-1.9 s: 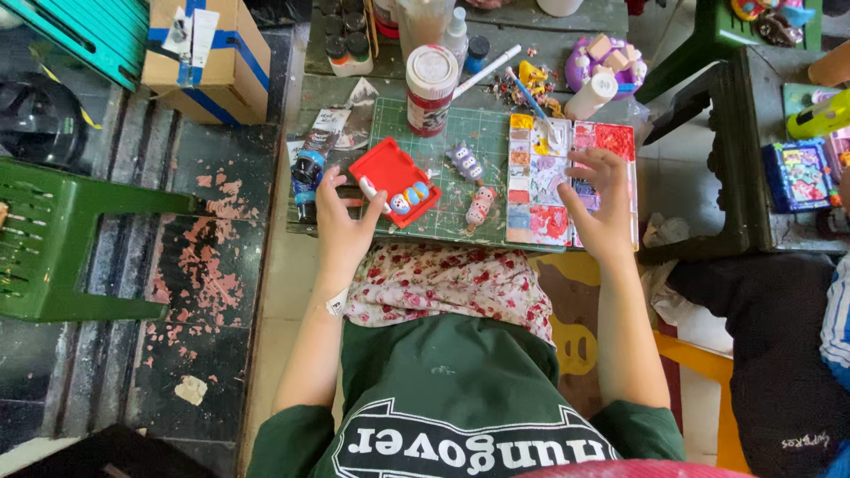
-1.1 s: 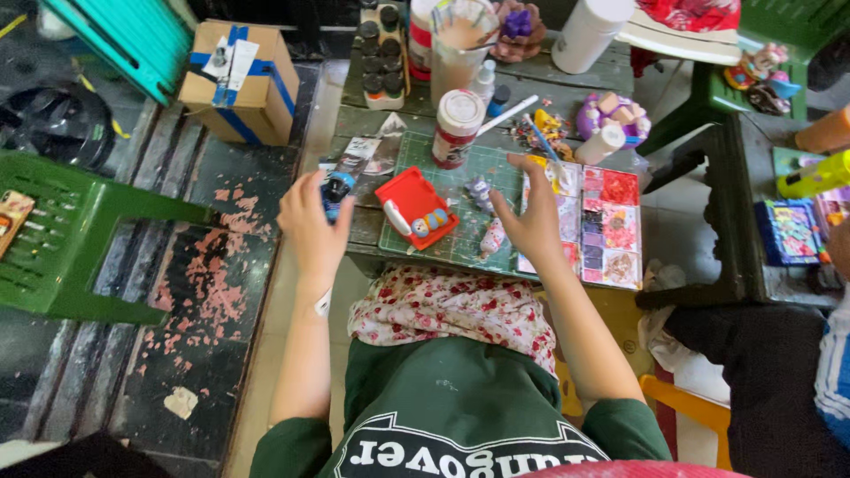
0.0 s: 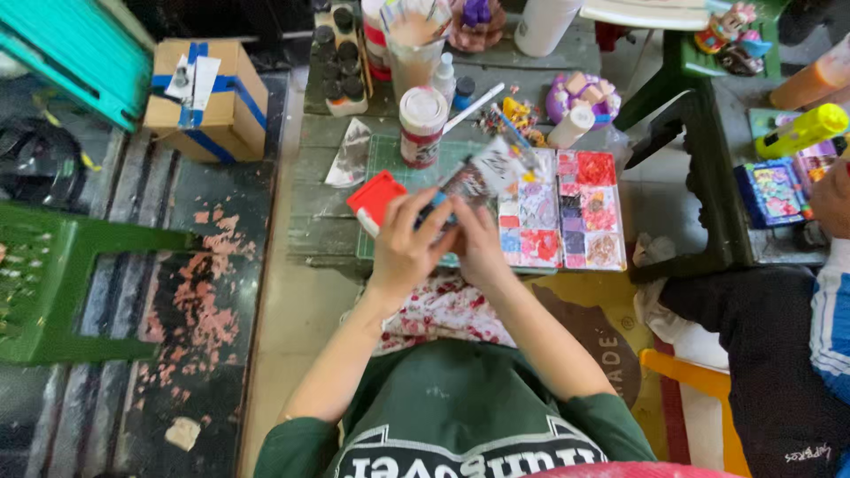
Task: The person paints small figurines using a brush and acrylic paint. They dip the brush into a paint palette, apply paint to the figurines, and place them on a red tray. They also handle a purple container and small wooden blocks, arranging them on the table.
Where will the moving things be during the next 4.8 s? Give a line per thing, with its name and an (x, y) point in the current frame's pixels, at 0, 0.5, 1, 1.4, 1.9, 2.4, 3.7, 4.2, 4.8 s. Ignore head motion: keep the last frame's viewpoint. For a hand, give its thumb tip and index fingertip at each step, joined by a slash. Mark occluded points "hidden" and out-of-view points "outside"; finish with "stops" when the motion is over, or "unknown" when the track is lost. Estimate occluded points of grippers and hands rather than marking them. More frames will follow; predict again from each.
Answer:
acrylic paint tubes: (475, 179) outside (489, 33) (482, 40) stops
red tray with blue figurine: (379, 202) (379, 202) (392, 211) (391, 211) (322, 222) (291, 204) (327, 178) (328, 146) (328, 146)
paint-stained foil scrap: (349, 155) (349, 155) (349, 155) (349, 155) (349, 155) (355, 149) (346, 56) (364, 71) (364, 71)
purple decorated container: (582, 100) (582, 100) (582, 100) (582, 100) (582, 100) (582, 100) (582, 100) (582, 100) (579, 122)
left hand: (453, 227)/(452, 198) (363, 202)/(324, 177) (379, 231)/(335, 199) (380, 232)/(337, 203) (299, 237)/(259, 208) (261, 206)/(241, 168) (299, 158)/(269, 124) (347, 161)/(366, 160) (490, 169)/(495, 166)
right hand: (461, 199)/(450, 202) (521, 8)/(526, 9) (492, 46)/(514, 39) (513, 54)/(555, 28) (473, 122)/(485, 99) (355, 186)/(337, 165) (356, 87)/(358, 51) (651, 105)/(652, 96) (604, 103)/(598, 120)

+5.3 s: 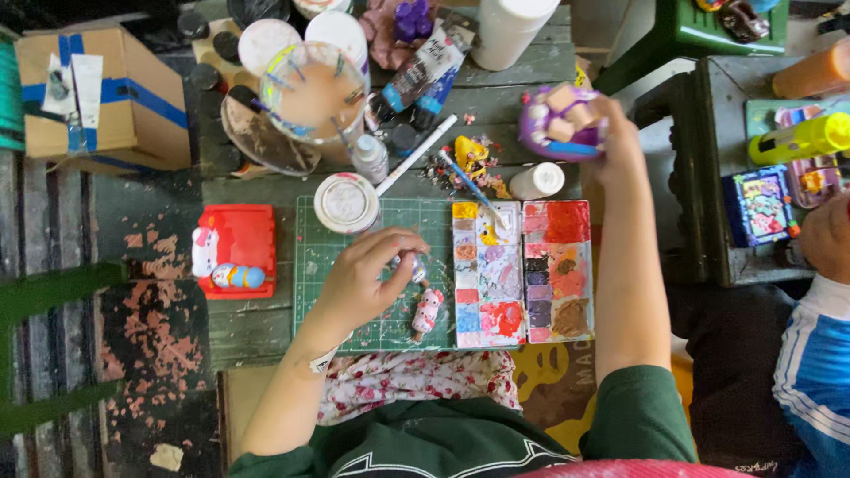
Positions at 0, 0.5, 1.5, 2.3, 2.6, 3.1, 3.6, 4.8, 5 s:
purple decorated container: (563, 123) (655, 258) (598, 295) (526, 295) (526, 297) (525, 301) (524, 299) (489, 285) (455, 283)
gray-purple stacked figurine: (410, 267) (410, 267) (396, 272) (272, 236) (306, 231) (316, 220) stops
pink stacked figurine: (426, 311) (426, 311) (426, 311) (426, 311) (426, 311) (426, 311) (426, 311) (313, 289) (310, 283)
small wooden block: (559, 129) (660, 278) (595, 315) (533, 319) (532, 322) (531, 324) (527, 323) (491, 308) (453, 305)
small wooden block: (580, 117) (688, 268) (621, 304) (555, 303) (554, 305) (552, 309) (549, 308) (513, 291) (473, 288)
small wooden block: hidden hidden (636, 297) (569, 292) (568, 295) (566, 299) (563, 298) (525, 280) hidden
wooden block with purple side: (562, 98) (679, 239) (608, 279) (535, 281) (536, 284) (532, 286) (530, 285) (489, 270) (447, 269)
left hand: (412, 258)/(418, 251) (421, 291)/(408, 235) (405, 292)/(394, 235) (301, 247)/(235, 196) (323, 251)/(290, 180) (327, 245)/(312, 169) (374, 324)/(353, 274) (329, 312)/(306, 260) (324, 303)/(301, 252)
right hand: (602, 100)/(591, 103) (722, 253)/(692, 227) (655, 291)/(633, 265) (580, 278)/(563, 251) (580, 282)/(561, 255) (577, 288)/(561, 257) (575, 287)/(562, 256) (532, 270)/(523, 242) (489, 266)/(490, 242)

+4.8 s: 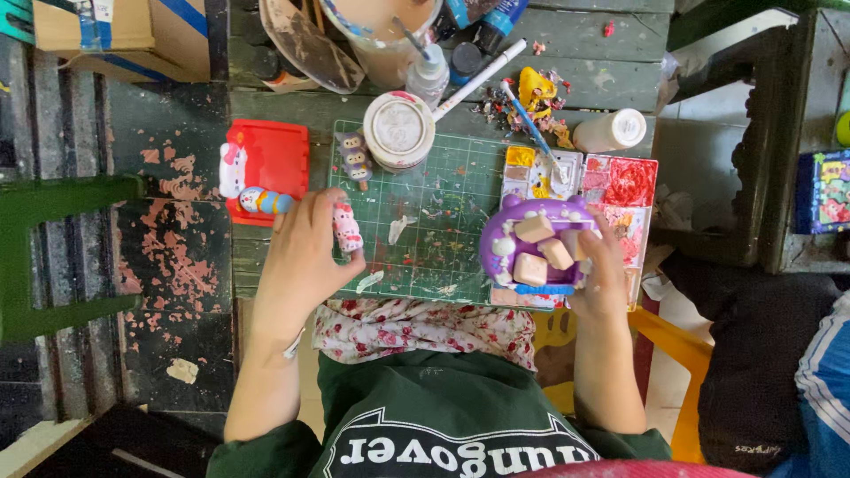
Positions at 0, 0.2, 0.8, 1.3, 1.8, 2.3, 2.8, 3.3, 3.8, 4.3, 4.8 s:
purple decorated container: (538, 244) (502, 237) (435, 250) (430, 249) (434, 247) (434, 247) (434, 247) (434, 247) (434, 247) (443, 253) (450, 216)
small wooden block: (530, 268) (490, 261) (416, 272) (422, 270) (423, 273) (425, 271) (427, 269) (432, 257) (454, 283) (564, 253) (548, 253)
small wooden block: (556, 254) (513, 245) (434, 258) (445, 258) (456, 264) (456, 256) (518, 234) (492, 268) (509, 270) (526, 272) (543, 274)
wooden block with purple side: (534, 228) (488, 222) hidden hidden (395, 258) (445, 273) (536, 257) (493, 293) (481, 316) (567, 294) (552, 296)
left hand: (359, 253)/(341, 194) (354, 243)/(335, 185) (420, 276)/(409, 230) (401, 257)/(401, 235) (408, 263)/(386, 230) (464, 291)/(445, 249) (423, 299)/(421, 264) (437, 271)/(430, 257) (449, 311)/(459, 304) (440, 303)/(452, 213) (463, 247)/(426, 180)
right hand: (585, 234)/(575, 202) (538, 224)/(538, 197) (449, 241)/(469, 214) (439, 274)/(449, 237) (458, 280)/(460, 247) (476, 242)/(450, 235) (542, 234)/(524, 223) (486, 279)/(477, 262) (467, 291)/(461, 268) (574, 267)/(565, 229) (568, 261)/(546, 234)

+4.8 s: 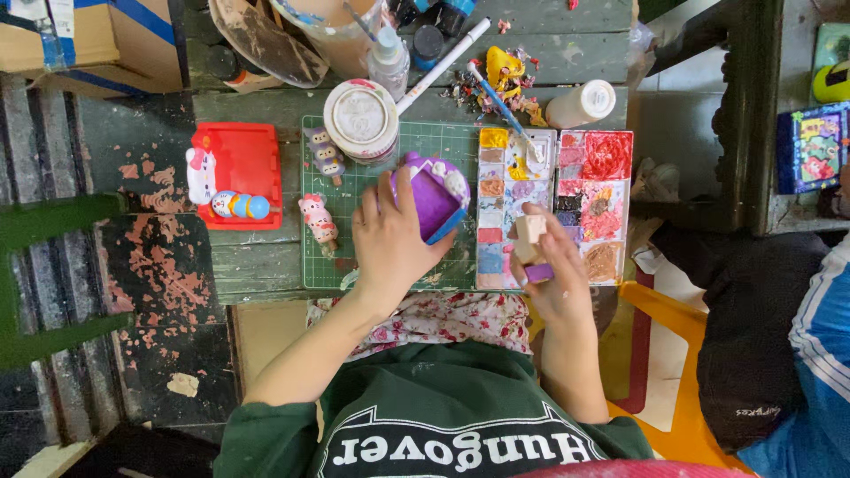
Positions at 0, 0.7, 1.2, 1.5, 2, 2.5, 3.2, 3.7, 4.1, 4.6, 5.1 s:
small wooden block: (531, 230) (428, 271) (391, 273) (387, 272) (392, 270) (424, 302) (421, 307) (403, 293) (398, 290) (385, 268) (378, 261)
small wooden block: (527, 251) (451, 275) (450, 269) (455, 276) (443, 278) (446, 286) (449, 290) (442, 280) (453, 287) stops
wooden block with purple side: (538, 272) (486, 284) (454, 292) (471, 291) (455, 301) (443, 313) (441, 315) (450, 301) (452, 310) stops
left hand: (446, 232)/(402, 166) (423, 297)/(409, 253) (388, 284)/(377, 257) (387, 276)/(374, 245) (394, 281)/(374, 255) (422, 313)/(413, 288) (423, 313)/(417, 291) (399, 296)/(397, 266) (382, 279)/(403, 266) (383, 269)/(386, 247) (382, 270)/(393, 253)
right hand: (551, 236)/(528, 211) (440, 275)/(430, 259) (461, 274)/(451, 242) (472, 260)/(451, 245) (458, 263)/(435, 265) (444, 286)/(424, 278) (435, 288)/(427, 286) (459, 270)/(435, 264) (466, 264)/(436, 279) (465, 265)/(433, 277) (470, 260)/(439, 283)

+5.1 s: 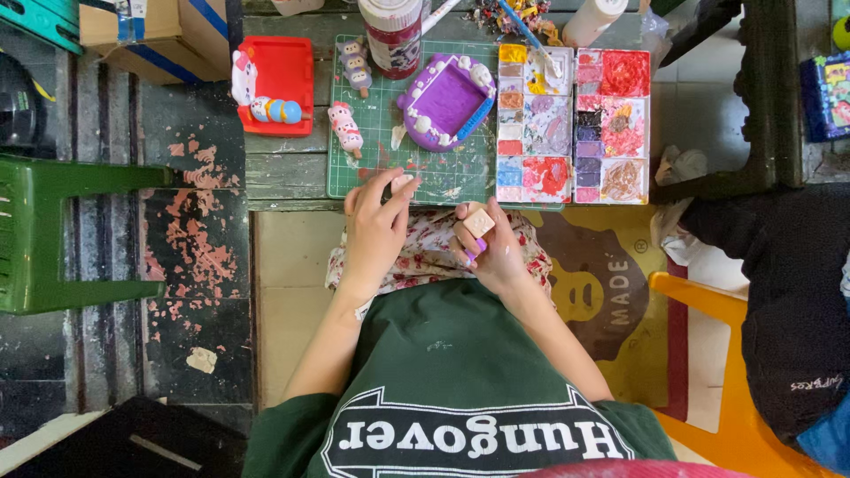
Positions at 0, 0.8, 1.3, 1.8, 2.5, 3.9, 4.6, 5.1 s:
small wooden block: (401, 185) (401, 188) (401, 188) (402, 188) (404, 188) (398, 211) (403, 208) (395, 203)
small wooden block: (478, 222) (473, 230) (449, 230) (428, 188) (424, 184) (396, 184) (399, 185) (413, 192)
small wooden block: hidden hidden hidden (478, 212) (462, 205) (452, 185) stops
wooden block with purple side: (475, 247) (465, 257) (459, 263) hidden hidden (489, 209) (476, 212) (469, 209)
left hand: (405, 203)/(416, 179) (474, 248)/(477, 214) (454, 241)/(438, 213) (434, 203)/(427, 173) (418, 206)/(410, 165) (380, 195)/(400, 184) (404, 205)/(396, 185) (415, 207)/(393, 185)
right hand: (493, 196)/(461, 219) (487, 204)/(459, 225) (467, 215)/(437, 240) (464, 229)/(471, 195) (455, 219)/(466, 191) (498, 203)/(489, 189) (468, 223)/(470, 204) (461, 225)/(470, 196)

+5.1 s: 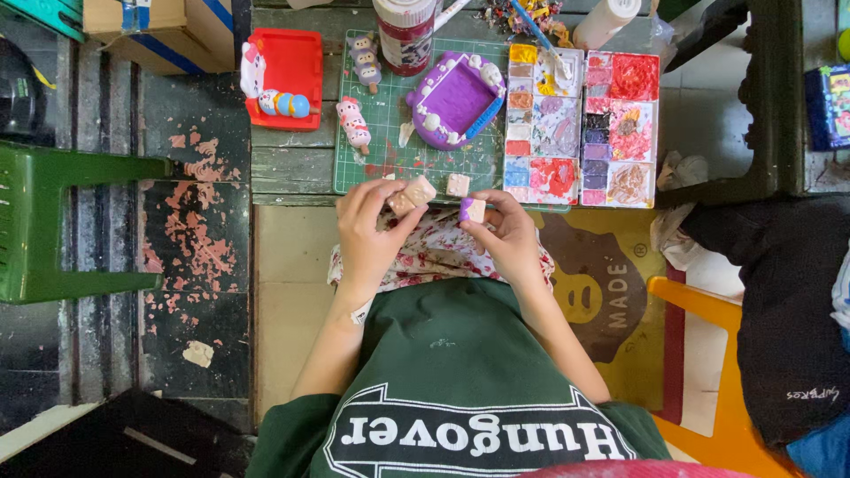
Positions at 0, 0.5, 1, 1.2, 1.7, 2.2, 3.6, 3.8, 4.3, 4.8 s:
small wooden block: (401, 202) (406, 206) (407, 203) (403, 199) (393, 188) (385, 190) (392, 169) (399, 163) (388, 163) (377, 163)
small wooden block: (420, 191) (427, 198) (428, 195) (422, 191) (411, 178) (403, 172) (413, 165) (414, 166) (414, 166) (390, 156)
small wooden block: (458, 185) (458, 185) (458, 185) (458, 185) (443, 181) (427, 177) (431, 178) hidden hidden hidden
wooden block with purple side: (473, 210) (473, 208) (475, 206) (472, 195) (458, 185) (443, 178) hidden (445, 172) (463, 177) (459, 176)
left hand: (421, 207)/(399, 184) (423, 211)/(409, 189) (424, 210)/(413, 186) (419, 207)/(409, 182) (409, 196)/(397, 171) (410, 190)/(384, 163) (391, 185)/(401, 138) (399, 180)/(411, 145) (407, 187)/(421, 141) (393, 172)/(389, 141)
right hand: (465, 225)/(474, 197) (465, 224)/(479, 194) (462, 219)/(483, 195) (460, 207)/(480, 182) (452, 201)/(466, 172) (438, 193)/(459, 164) (437, 200)/(444, 164) (449, 191)/(462, 162) (457, 193)/(478, 161) (456, 190)/(466, 157)

